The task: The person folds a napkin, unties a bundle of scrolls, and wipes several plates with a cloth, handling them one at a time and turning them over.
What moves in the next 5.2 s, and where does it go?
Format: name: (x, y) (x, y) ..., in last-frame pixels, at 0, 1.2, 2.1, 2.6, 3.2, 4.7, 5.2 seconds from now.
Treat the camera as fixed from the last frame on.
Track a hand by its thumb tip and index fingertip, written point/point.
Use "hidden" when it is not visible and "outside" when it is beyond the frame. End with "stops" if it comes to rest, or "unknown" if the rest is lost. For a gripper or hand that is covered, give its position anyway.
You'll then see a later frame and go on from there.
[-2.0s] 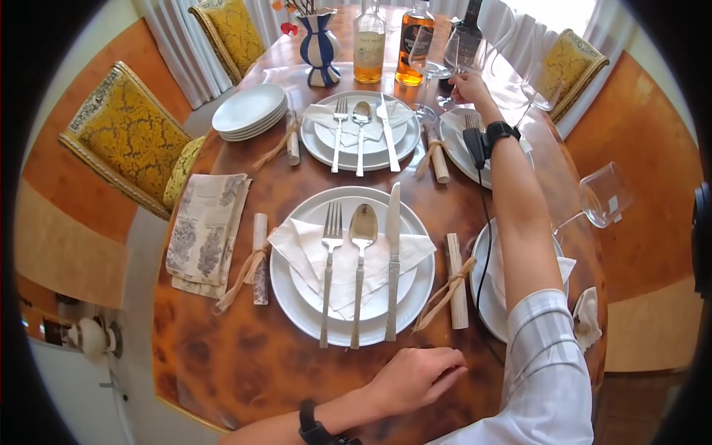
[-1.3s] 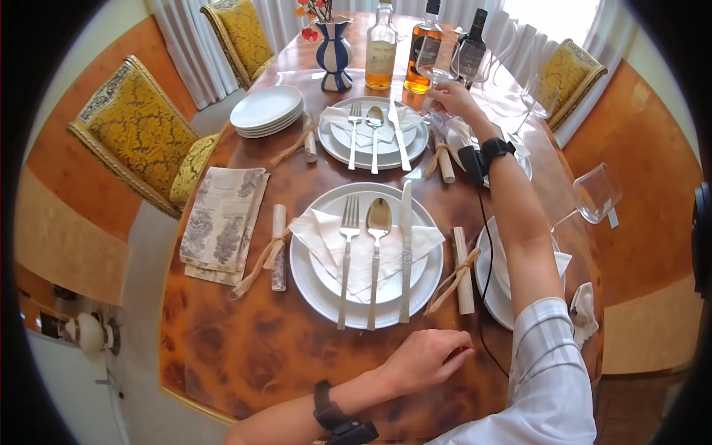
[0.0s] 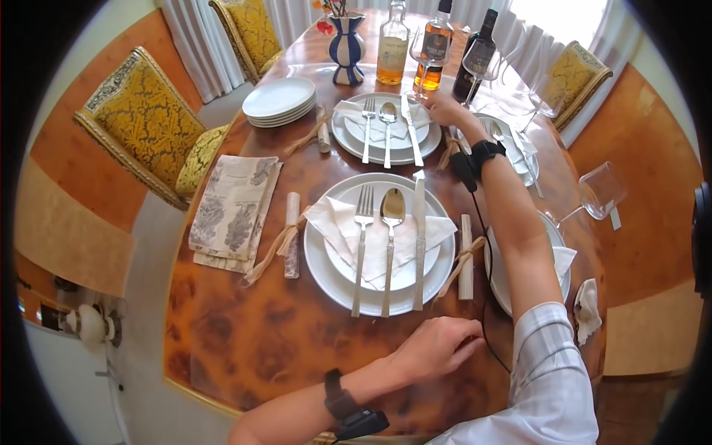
clear wine glass: (481, 68) (481, 68) (481, 68) (479, 67) (463, 64) (455, 63) (455, 63)
clear wine glass: (546, 102) (546, 102) (546, 102) (546, 102) (546, 102) (533, 86) (490, 70)
right hand: (429, 112)/(424, 112) (476, 91)/(476, 94) (403, 72)/(405, 76) (457, 90)/(457, 96) (446, 78)/(444, 88) (515, 91)/(511, 98) (473, 81)/(471, 90)

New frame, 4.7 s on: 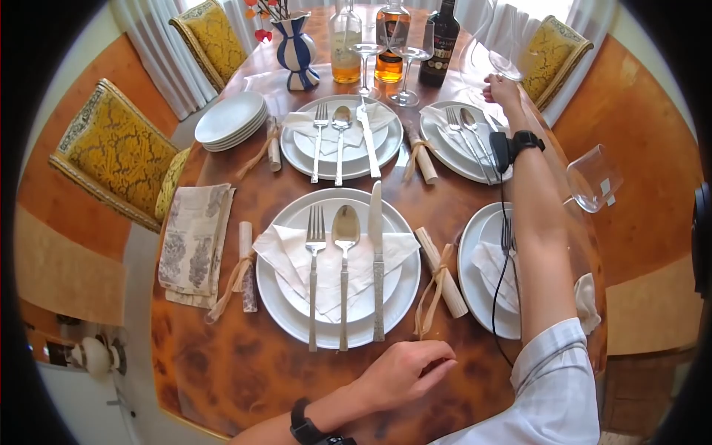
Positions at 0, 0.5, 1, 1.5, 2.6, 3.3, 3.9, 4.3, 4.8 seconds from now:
clear wine glass: (506, 65) (455, 53) stops
clear wine glass with sticker: (589, 182) (589, 182) (589, 182) (589, 182) (589, 182) (581, 138) (502, 63) (492, 61) (491, 63)
right hand: (486, 72)/(482, 80) (438, 67)/(436, 77) (441, 71)/(441, 80) (453, 90)/(455, 94) (579, 227)/(574, 218) (561, 145)/(555, 152) (486, 76)/(482, 85) (476, 76)/(472, 83) (536, 109)/(535, 114)

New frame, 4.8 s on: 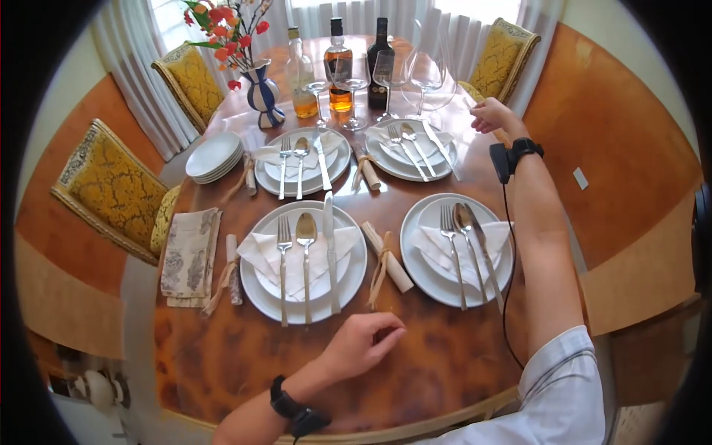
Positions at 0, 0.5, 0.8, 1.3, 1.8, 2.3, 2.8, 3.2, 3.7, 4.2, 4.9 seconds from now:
left hand: (401, 334)/(399, 331) (406, 359)/(403, 350) (406, 356)/(403, 342) (343, 428)/(340, 421) (341, 432)/(337, 426) (337, 428)/(336, 423) (416, 422)/(416, 413) (454, 375)/(453, 374) (446, 358)/(435, 355) (441, 358)/(423, 357) (422, 366)/(421, 365)
right hand: (468, 110)/(470, 114) (531, 263)/(520, 254) (531, 327)/(524, 324) (535, 329)/(529, 326) (536, 329)/(530, 325) (538, 336)/(531, 332) (535, 337)/(529, 334) (531, 333)/(525, 331) (531, 323)/(525, 323) (361, 135)/(364, 139) (315, 110)/(319, 114)

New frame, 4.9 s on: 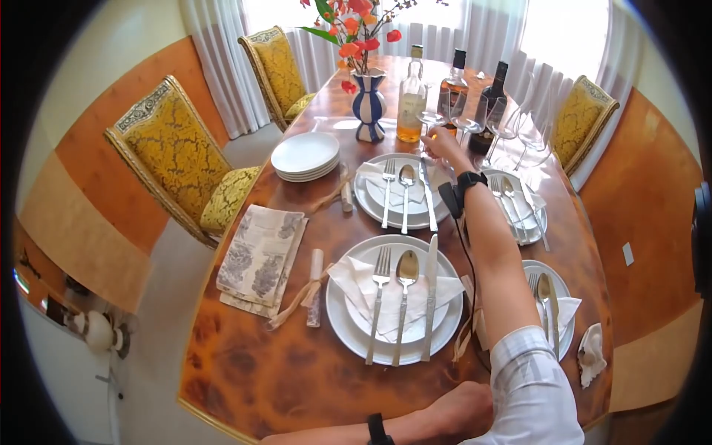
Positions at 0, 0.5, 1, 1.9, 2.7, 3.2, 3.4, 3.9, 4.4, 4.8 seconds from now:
silver fork: (537, 303) (537, 303) (537, 303) (537, 303) (489, 356) (463, 348) (462, 346) (465, 348) stops
silver spoon: (547, 311) (547, 311) (547, 311) (547, 311) (547, 311) (547, 311) (544, 319) (543, 317) (480, 355) (478, 354)
white folded napkin: (557, 314) (557, 314) (557, 314) (557, 314) (557, 314) (557, 314) (557, 314) (557, 314) (538, 371) (556, 388)
left hand: (477, 418)/(476, 417) (487, 415)/(485, 415) (502, 413)/(489, 410) (506, 411)/(492, 407) (513, 378)/(513, 380) (498, 364)/(494, 382) (499, 363)/(494, 382) (500, 367)/(496, 384) (498, 366)/(502, 374) (497, 369)/(501, 369)
right hand: (422, 138)/(424, 143) (418, 142)/(421, 145) (511, 169)/(513, 169) (579, 327)/(577, 323) (535, 385)/(537, 359) (550, 349)/(559, 348) (546, 351)/(557, 349) (548, 357)/(555, 356) (518, 394)/(519, 391) (556, 350)/(560, 349)

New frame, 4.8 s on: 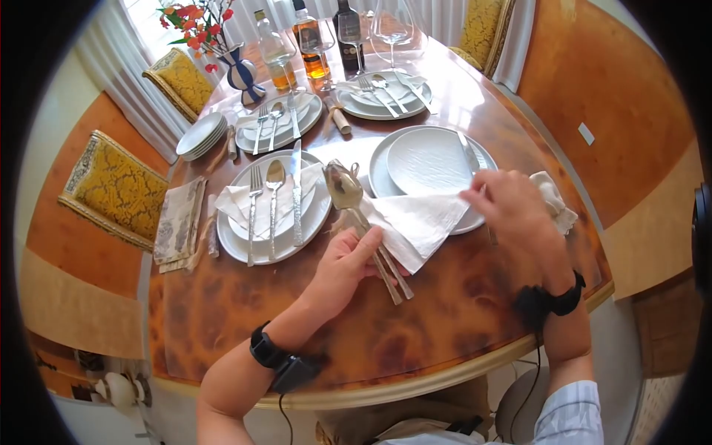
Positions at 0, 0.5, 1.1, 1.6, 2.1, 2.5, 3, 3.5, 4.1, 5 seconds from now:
silver fork: (366, 237) (359, 233) (360, 235) (365, 241) (366, 239) (366, 240) (366, 241) (371, 244) (375, 246) (378, 247)
silver spoon: (369, 230) (363, 228) (365, 230) (368, 235) (371, 238) (370, 239) (372, 239) (374, 241) (381, 243) (383, 244)
silver table knife: (477, 178) (468, 184) (463, 189) (383, 229) (389, 235) (384, 232) (387, 239) (390, 244) (391, 248) (393, 249)
left hand: (374, 228)/(392, 233) (368, 222)/(385, 228) (370, 223)/(386, 227) (376, 228)/(390, 240) (386, 237)/(394, 240) (388, 237)/(397, 238) (390, 241)/(396, 241) (394, 246)/(401, 243) stops
right hand: (464, 194)/(477, 196) (473, 200)/(487, 190) (467, 202)/(480, 204) (397, 259)/(409, 255) (404, 259)/(406, 249) (402, 258)/(399, 249) (404, 260)/(401, 247) (409, 266)/(406, 250) (412, 270)/(408, 255) (413, 271)/(409, 256)

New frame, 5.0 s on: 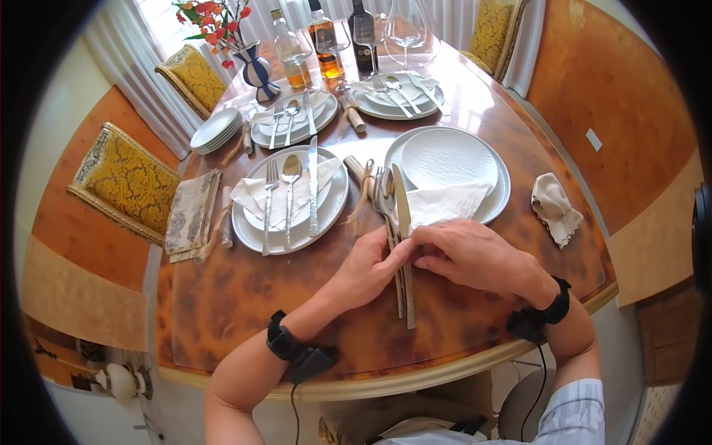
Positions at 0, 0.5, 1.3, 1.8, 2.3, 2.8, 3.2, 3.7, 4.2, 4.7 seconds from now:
silver fork: (390, 241) (391, 242) (392, 242) (392, 241) (379, 234) (380, 234) (387, 240) (390, 248) (341, 250) (383, 219)
silver spoon: (396, 238) (397, 238) (397, 240) (398, 239) (383, 231) (388, 233) (392, 237) (398, 246) (343, 246) (382, 212)
silver table knife: (406, 243) (407, 243) (406, 243) (407, 243) (397, 232) (402, 235) (407, 243) (412, 249) (350, 259) (393, 204)
white folded napkin: (443, 204) (443, 204) (443, 204) (443, 204) (443, 204) (427, 203) (430, 193) (447, 179) stops
left hand: (411, 243)/(417, 240) (412, 242)/(417, 241) (411, 242)/(417, 240) (413, 244)/(416, 244) (400, 230)/(406, 235) (407, 236)/(409, 239) (414, 244)/(410, 240) (414, 248)/(420, 248) (340, 237)/(354, 234) (426, 222)/(431, 208)
right hand: (425, 263)/(422, 248) (423, 263)/(424, 248) (423, 263)/(422, 248) (424, 263)/(423, 248) (419, 265)/(425, 258) (437, 222)/(445, 218) (455, 201)/(460, 198) (478, 182)/(484, 180) (459, 187)/(457, 187) (428, 267)/(399, 259)

